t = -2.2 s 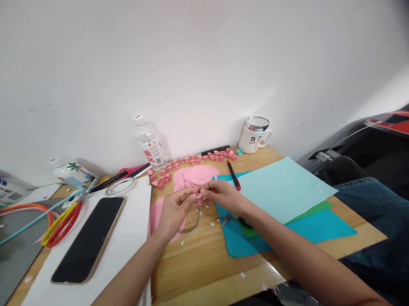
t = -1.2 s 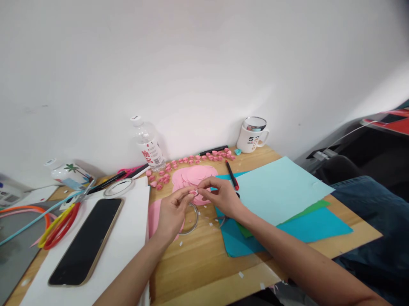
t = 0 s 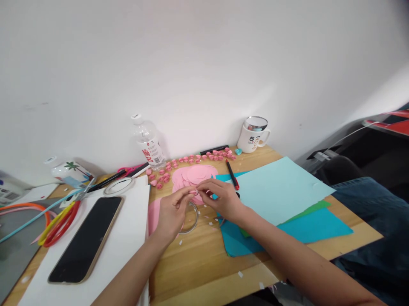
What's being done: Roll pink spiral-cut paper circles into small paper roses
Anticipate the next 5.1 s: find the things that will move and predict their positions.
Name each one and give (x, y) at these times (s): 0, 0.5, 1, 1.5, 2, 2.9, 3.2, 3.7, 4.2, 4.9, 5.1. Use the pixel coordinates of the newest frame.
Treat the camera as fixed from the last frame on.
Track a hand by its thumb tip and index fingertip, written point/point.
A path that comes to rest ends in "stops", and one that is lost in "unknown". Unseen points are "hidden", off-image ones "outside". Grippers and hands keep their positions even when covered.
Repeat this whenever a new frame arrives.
right hand: (203, 192)/(197, 194) (203, 194)/(200, 194) (202, 192)/(197, 193) (201, 194)/(198, 197) (200, 195)/(197, 196) (201, 196)/(197, 197) (200, 195)/(196, 197) (201, 194)/(198, 198) (203, 192)/(200, 197) (202, 184)/(202, 189) (209, 179)/(209, 183)

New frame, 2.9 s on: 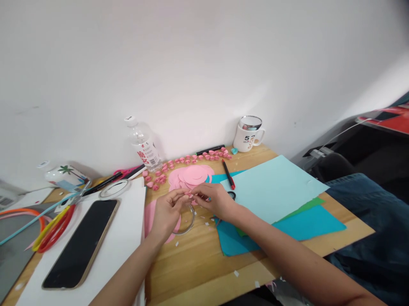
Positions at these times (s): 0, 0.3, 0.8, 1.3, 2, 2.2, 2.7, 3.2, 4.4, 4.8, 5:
small pink paper rose: (190, 196) (189, 196) (190, 195) (193, 194) (192, 192) (189, 193) (188, 190) (189, 192) (191, 195) (197, 204) (195, 199)
left hand: (191, 195)/(192, 193) (189, 195)/(191, 192) (187, 197)/(194, 193) (187, 199)/(195, 194) (187, 196)/(192, 192) (186, 194)/(189, 189) (188, 192)/(188, 187) (190, 195)/(192, 193) (191, 196)/(192, 194) (195, 207)/(197, 206) (193, 201)/(195, 199)
right hand: (196, 197)/(192, 198) (195, 196)/(192, 198) (196, 195)/(193, 199) (198, 193)/(195, 198) (197, 185)/(197, 190) (203, 180)/(203, 184) (196, 192)/(193, 191) (197, 191)/(194, 193) (196, 194)/(196, 196) (196, 205)/(200, 201) (195, 201)/(197, 198)

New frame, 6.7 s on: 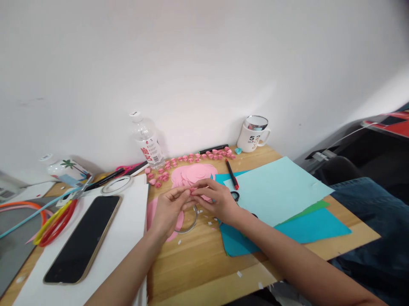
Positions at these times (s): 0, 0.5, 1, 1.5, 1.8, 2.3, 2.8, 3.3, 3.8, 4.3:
small pink paper rose: (191, 192) (192, 191) (191, 191) (192, 191) (191, 191) (204, 169) (204, 159) hidden hidden hidden
pink spiral-cut paper circle: (198, 173) (198, 173) (198, 173) (198, 173) (198, 173) (198, 173) (198, 173) (194, 175) (186, 185) (189, 198)
left hand: (194, 192)/(195, 188) (193, 192)/(196, 189) (192, 190)/(195, 189) (191, 189)/(195, 189) (190, 186)/(194, 190) (187, 187)/(189, 181) (181, 187)/(181, 178) (183, 187)/(183, 183) (175, 180)/(190, 187) (186, 187)/(193, 191)
right hand: (197, 196)/(192, 195) (198, 196)/(193, 195) (197, 195)/(193, 193) (198, 195)/(193, 191) (196, 195)/(193, 193) (206, 171)/(204, 172) (205, 160)/(205, 161) (204, 183)/(199, 179) (201, 184)/(192, 185) (200, 191)/(196, 176)

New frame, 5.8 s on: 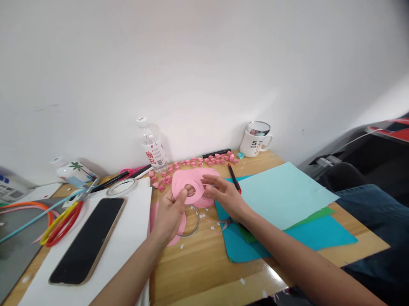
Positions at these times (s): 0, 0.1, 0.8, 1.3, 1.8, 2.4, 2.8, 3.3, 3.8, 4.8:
pink spiral-cut paper circle: (189, 187) (193, 190) (198, 212) (198, 214) (200, 212) (199, 215) stops
left hand: (190, 190)/(193, 186) (194, 192)/(197, 187) (195, 195)/(194, 196) (198, 197)/(198, 201) stops
right hand: (208, 187)/(204, 177) (206, 192)/(202, 178) (202, 203)/(203, 185) (201, 198)/(200, 200) (206, 193)/(199, 194) (204, 198)/(199, 197) stops

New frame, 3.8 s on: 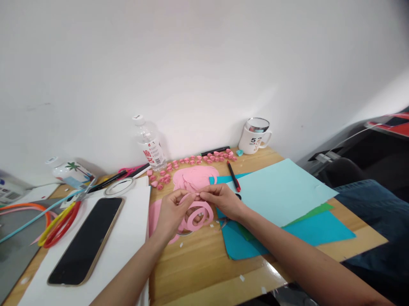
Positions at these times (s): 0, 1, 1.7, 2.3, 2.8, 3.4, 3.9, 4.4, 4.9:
left hand: (195, 194)/(197, 199) (195, 195)/(195, 199) (195, 195)/(195, 200) (197, 195)/(196, 200) (199, 196)/(198, 201) (199, 197)/(199, 205) (196, 194)/(200, 204) (199, 196)/(201, 207) (201, 196)/(199, 208)
right hand: (202, 195)/(196, 197) (202, 196)/(196, 196) (202, 197)/(199, 194) (203, 195)/(201, 189) (200, 198)/(202, 190) (200, 197)/(200, 192) (205, 189)/(203, 190) (201, 199)/(198, 199) (201, 198)/(197, 200)

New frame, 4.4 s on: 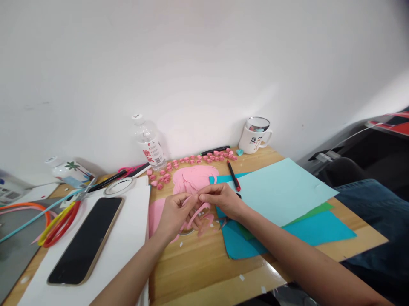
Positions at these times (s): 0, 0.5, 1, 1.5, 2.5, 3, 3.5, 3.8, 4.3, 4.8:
pink spiral-cut paper circle: (200, 216) (200, 216) (201, 217) (202, 217) (211, 230) stops
right hand: (201, 198)/(197, 199) (201, 198)/(197, 199) (201, 195)/(197, 197) (202, 196)/(199, 188) (203, 196)/(202, 188) (202, 198)/(201, 190) (201, 200)/(203, 192) (201, 203)/(206, 197) (205, 197)/(202, 195) (204, 195)/(202, 190)

